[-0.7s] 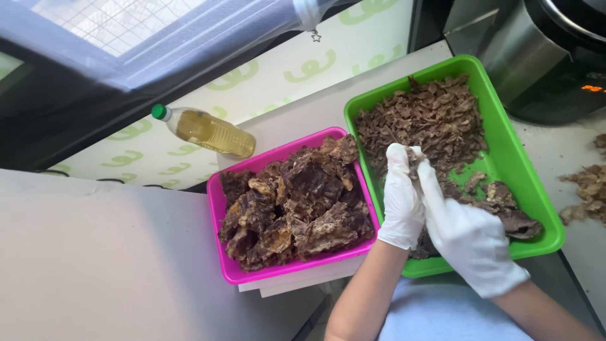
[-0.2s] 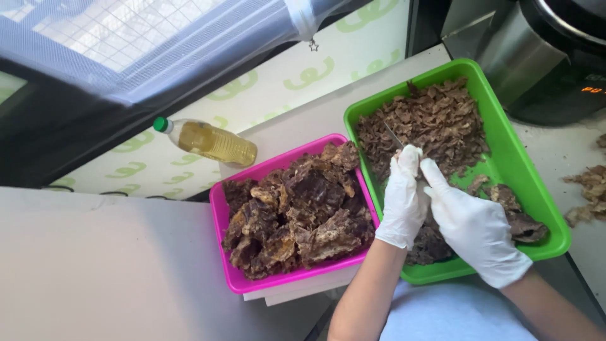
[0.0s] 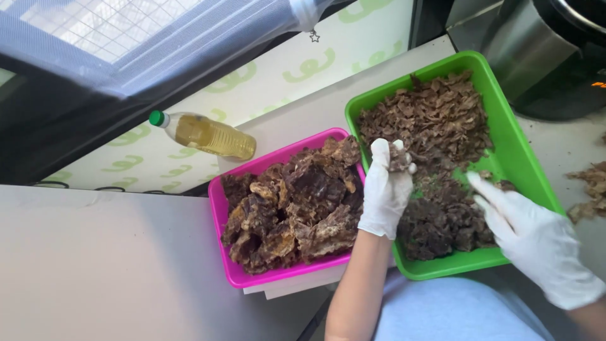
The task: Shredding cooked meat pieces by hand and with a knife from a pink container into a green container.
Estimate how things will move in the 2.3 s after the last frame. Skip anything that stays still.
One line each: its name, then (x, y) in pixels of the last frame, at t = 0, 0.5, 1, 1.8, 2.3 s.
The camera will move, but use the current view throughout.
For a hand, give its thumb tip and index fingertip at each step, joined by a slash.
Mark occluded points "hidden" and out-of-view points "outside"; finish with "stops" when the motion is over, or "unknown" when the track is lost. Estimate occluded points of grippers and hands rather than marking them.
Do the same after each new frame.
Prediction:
black-handled knife: (435, 174) (465, 190) (497, 207) stops
small piece of cooked meat: (399, 159) (437, 164) (449, 162) (532, 110) (447, 145)
left hand: (380, 141)/(392, 150) (436, 166)/(440, 153) (435, 161)/(438, 146) (413, 170)/(418, 163) (448, 152)/(440, 137)
right hand: (486, 213)/(475, 181) (438, 190)/(443, 166) (455, 159)/(448, 154) (519, 110)/(518, 104) (450, 148)/(452, 136)

